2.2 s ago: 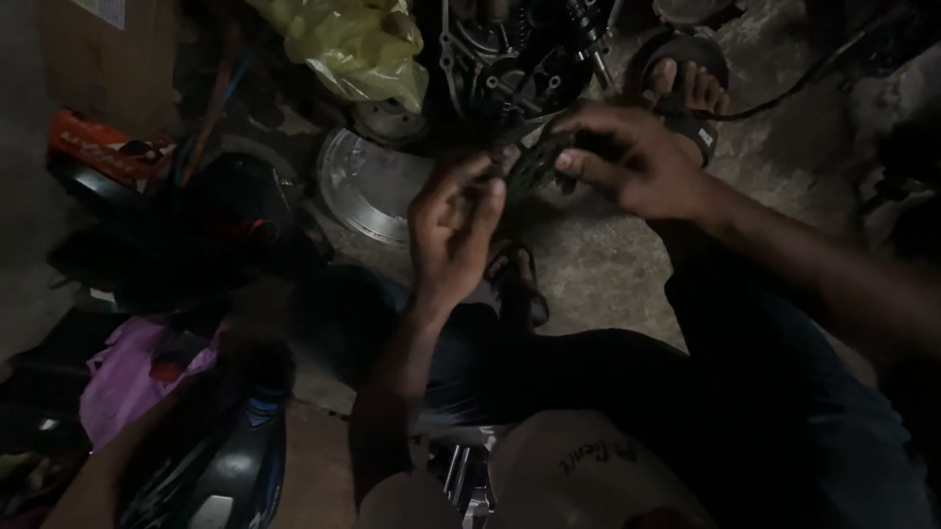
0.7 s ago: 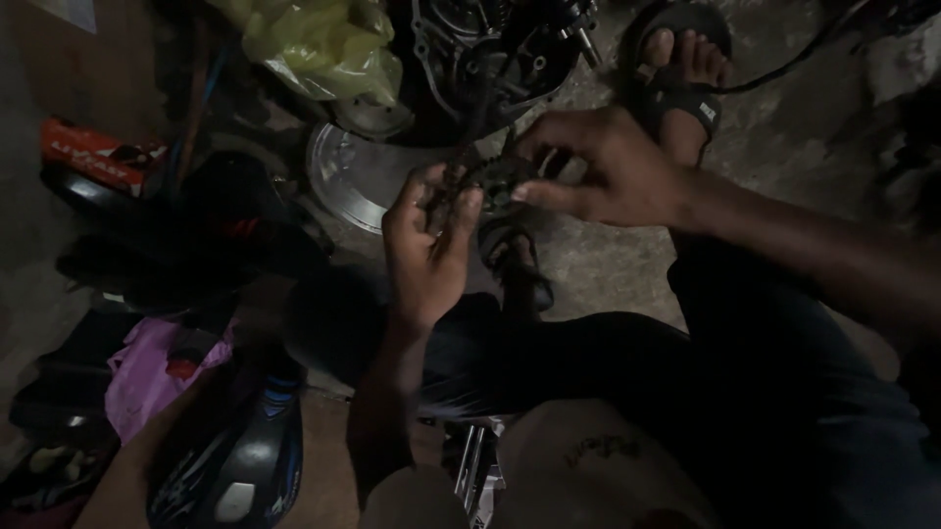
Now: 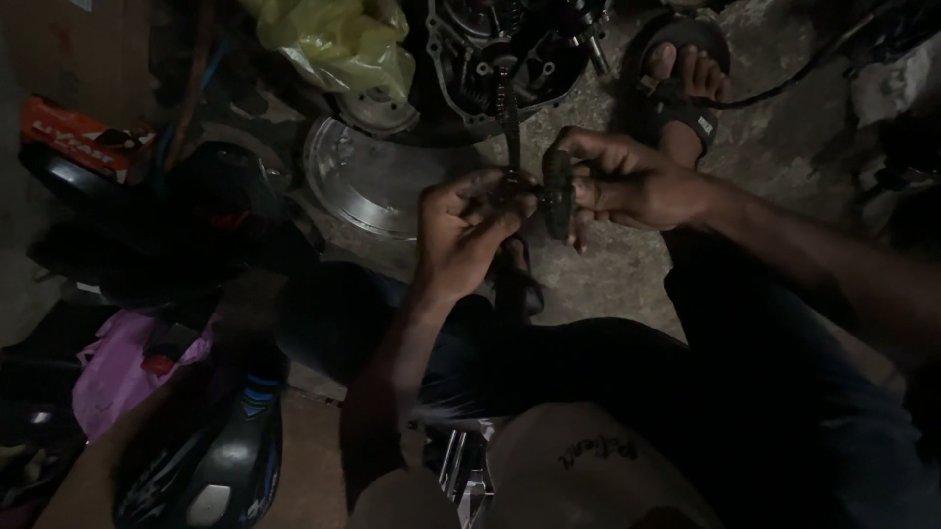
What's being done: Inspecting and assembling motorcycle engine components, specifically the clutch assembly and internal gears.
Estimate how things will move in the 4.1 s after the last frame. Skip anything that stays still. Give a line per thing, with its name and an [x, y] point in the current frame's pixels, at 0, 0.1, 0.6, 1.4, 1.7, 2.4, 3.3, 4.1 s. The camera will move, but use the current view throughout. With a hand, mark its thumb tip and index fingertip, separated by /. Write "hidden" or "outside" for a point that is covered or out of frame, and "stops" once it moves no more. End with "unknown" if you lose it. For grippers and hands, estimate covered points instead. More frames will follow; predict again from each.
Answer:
small dark sprocket gear: [556, 193] [555, 190] [542, 168] [563, 147] [559, 158] hidden [667, 70] hidden
metal timing chain: [509, 132] [506, 132] [513, 121] [518, 124] [515, 130] [555, 162] hidden hidden
yellow plastic bag: [335, 41] [335, 41] [335, 41] [335, 41] [335, 41] [335, 41] [268, 48] [163, 87]
left hand: [530, 205]/[535, 189] [527, 201]/[529, 185] [524, 191]/[522, 185] [535, 185]/[523, 170] [534, 189]/[517, 182] [556, 194]/[547, 175] [272, 88]/[239, 31] [162, 102]/[105, 52]
right hand: [580, 190]/[551, 186] [577, 184]/[544, 177] [574, 215]/[532, 139] [601, 172]/[542, 160] [578, 203]/[552, 120] [578, 129]/[579, 26] [633, 78]/[600, 104] [604, 55]/[606, 97]

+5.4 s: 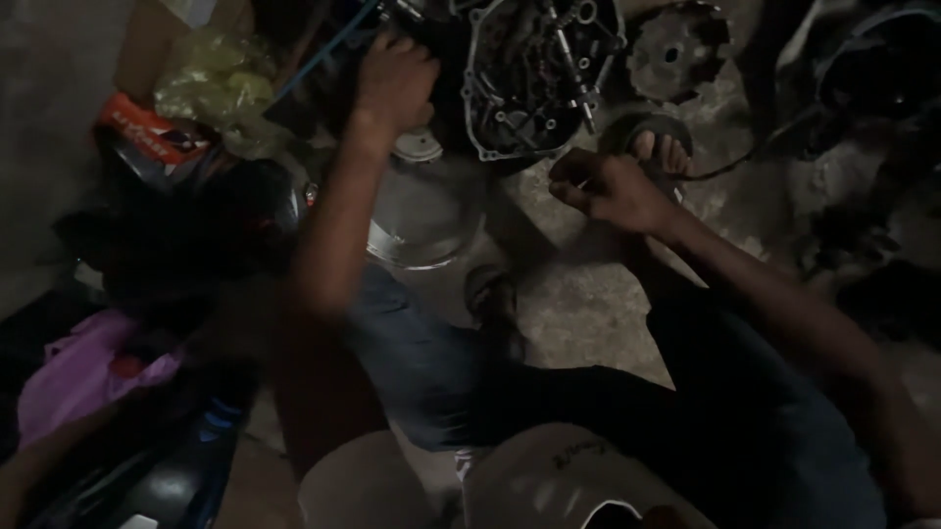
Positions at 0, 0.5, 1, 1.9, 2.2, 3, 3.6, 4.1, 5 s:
small dark sprocket gear: [568, 172] [588, 167] [597, 166] [610, 142] [605, 144] hidden hidden hidden hidden
steel flywheel rotor drum: hidden hidden hidden [414, 82] [407, 93] [671, 147] [851, 99] [836, 107] [678, 149]
left hand: [423, 101]/[431, 66] [422, 106]/[423, 56] [430, 87]/[409, 58] [411, 124]/[399, 74] [388, 137]/[373, 76] [598, 221]/[613, 151] [707, 175]/[713, 100] [688, 204]/[663, 105] [551, 154]/[591, 130]
right hand: [557, 191]/[555, 175] [573, 181]/[570, 172] [582, 175]/[577, 168] [588, 156]/[590, 148] [585, 154]/[580, 152] [657, 176]/[646, 129] [796, 148]/[807, 50] [773, 147]/[773, 66] [685, 176]/[666, 123]

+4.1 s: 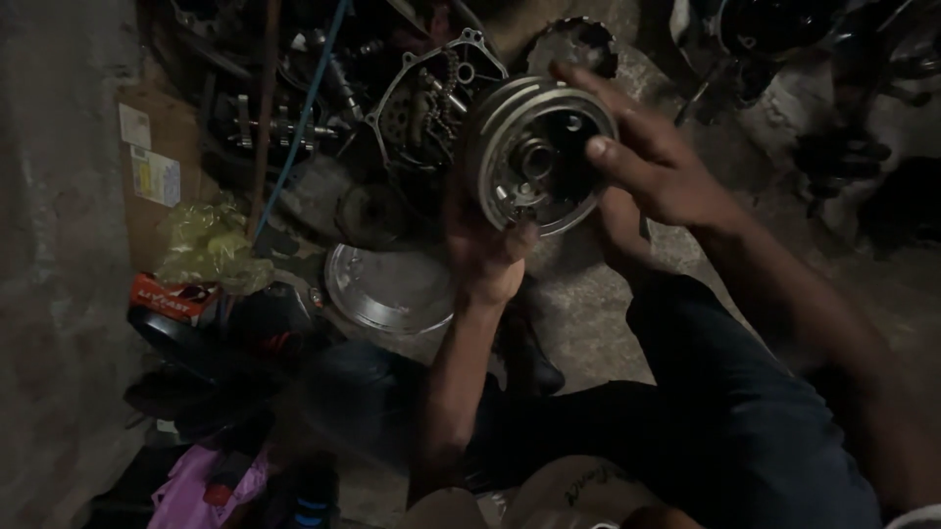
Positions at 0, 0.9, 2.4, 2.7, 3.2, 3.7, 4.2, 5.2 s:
steel flywheel rotor drum: [540, 154] [500, 196] [483, 212] [487, 213] [486, 210] [511, 201] [567, 182] [461, 242]
left hand: [533, 235]/[490, 148] [444, 210]/[475, 170] [427, 241]/[461, 197] [432, 233]/[464, 187] [432, 232]/[459, 208] [511, 247]/[472, 151] [608, 238]/[516, 131] [410, 256]/[441, 202]
right hand: [592, 151]/[572, 73] [562, 185]/[518, 150] [545, 199]/[501, 166] [569, 190]/[516, 171] [545, 209]/[510, 192] [560, 207]/[529, 178] [613, 146]/[564, 130] [519, 302]/[477, 215]

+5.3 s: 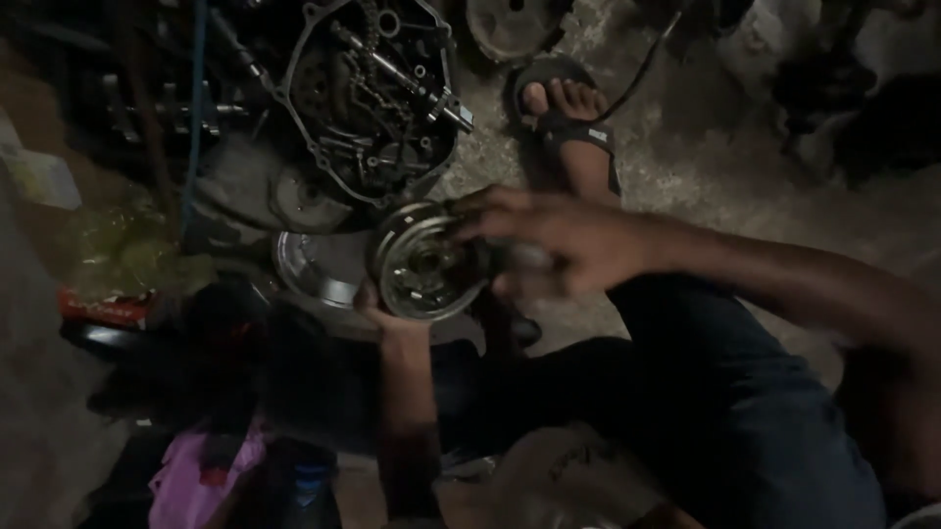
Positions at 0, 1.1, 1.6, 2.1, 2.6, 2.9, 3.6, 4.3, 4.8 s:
steel flywheel rotor drum: [426, 262] [477, 204] [483, 195] [478, 207] [456, 228] [448, 235] [499, 210] [445, 163] [451, 144]
clutch hub with stacked plates: [310, 197] [310, 197] [310, 197] [310, 197] [310, 197] [310, 197] [310, 197] [310, 197] [283, 192]
left hand: [369, 268]/[403, 206] [413, 216]/[448, 184] [419, 209]/[453, 167] [410, 230]/[442, 193] [403, 263]/[424, 224] [397, 272]/[419, 238] [466, 226]/[484, 197] [349, 205]/[273, 178] [327, 208]/[289, 185]
right hand: [509, 279]/[456, 225] [594, 20]/[605, 5] [551, 56]/[546, 52] [546, 48]/[555, 45] [470, 233]/[480, 185] [470, 237]/[451, 186] [480, 247]/[466, 177] [426, 185]/[411, 153] [448, 162]/[425, 103]

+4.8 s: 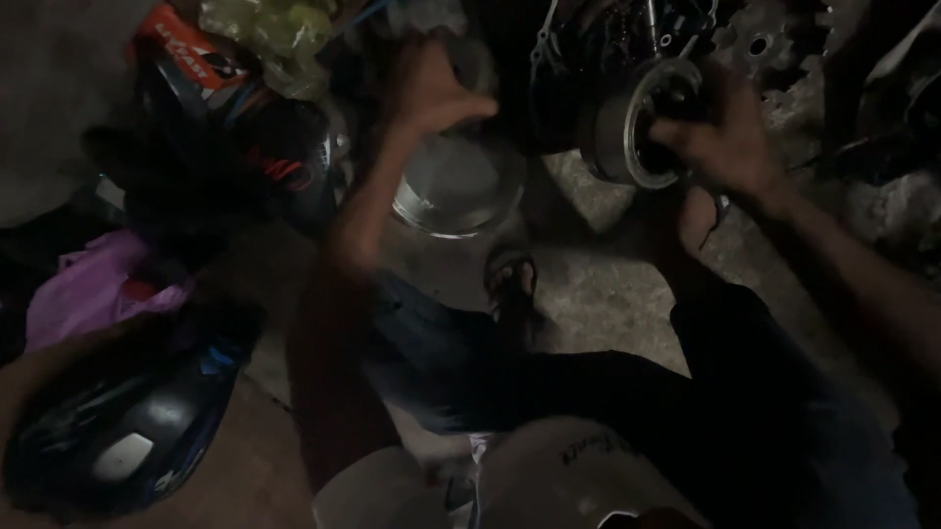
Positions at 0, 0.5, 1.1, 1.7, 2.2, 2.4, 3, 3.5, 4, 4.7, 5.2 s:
steel flywheel rotor drum: [643, 123] [490, 49] [476, 62] [500, 66] stops
clutch hub with stacked plates: [453, 66] [332, 156] [400, 126] [531, 143] [645, 170] [636, 165] [622, 167] [666, 165] [687, 171] [681, 170] [690, 186]
left hand: [480, 107]/[457, 66] [239, 149]/[318, 101] [357, 116]/[407, 91] [517, 132]/[547, 112] [600, 142]/[646, 136] [582, 121]/[644, 122] [601, 163]/[636, 159] [665, 227]/[668, 98] [676, 226]/[681, 102] [690, 242]/[682, 99] [690, 271]/[661, 115]
right hand: [658, 129]/[670, 71] [465, 47]/outside [460, 43]/[462, 30] [571, 195]/[577, 71] [630, 249]/[713, 100] [624, 244]/[709, 103] [612, 244]/[683, 97] [653, 245]/[700, 105] [661, 250]/[710, 111] [665, 247]/[700, 107] [701, 248]/[693, 134]

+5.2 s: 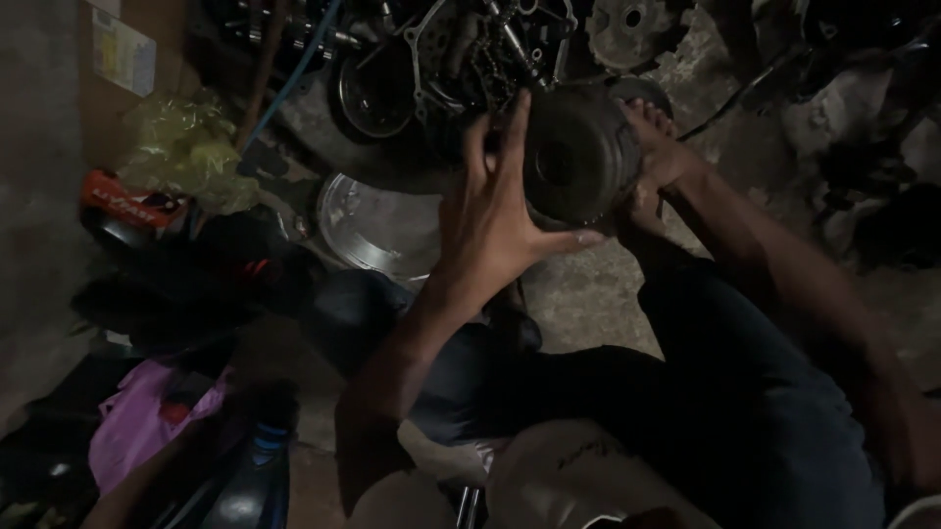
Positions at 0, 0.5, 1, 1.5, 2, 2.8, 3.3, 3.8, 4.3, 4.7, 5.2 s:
clutch hub with stacked plates: [576, 156] [522, 153] [524, 140] [533, 140] [530, 138] [535, 135] [564, 129] [548, 134] [534, 131] [542, 122] [545, 169]
left hand: [599, 244]/[517, 99] [461, 163]/[503, 126] [451, 158]/[506, 122] [465, 132]/[521, 100] [459, 125]/[511, 93] [475, 129]/[514, 93] [563, 174]/[535, 69] [572, 197]/[531, 74] [540, 184]/[520, 99] [520, 123]/[507, 82] [527, 158]/[516, 144]
right hand: [613, 211]/[567, 99] [541, 230]/[543, 71] [540, 206]/[567, 75] [528, 213]/[541, 59] [527, 216]/[551, 57] [543, 204]/[563, 60] [571, 214]/[582, 49] [571, 230]/[574, 56] [559, 209]/[558, 58] [588, 116]/[571, 94] [576, 191]/[573, 143]

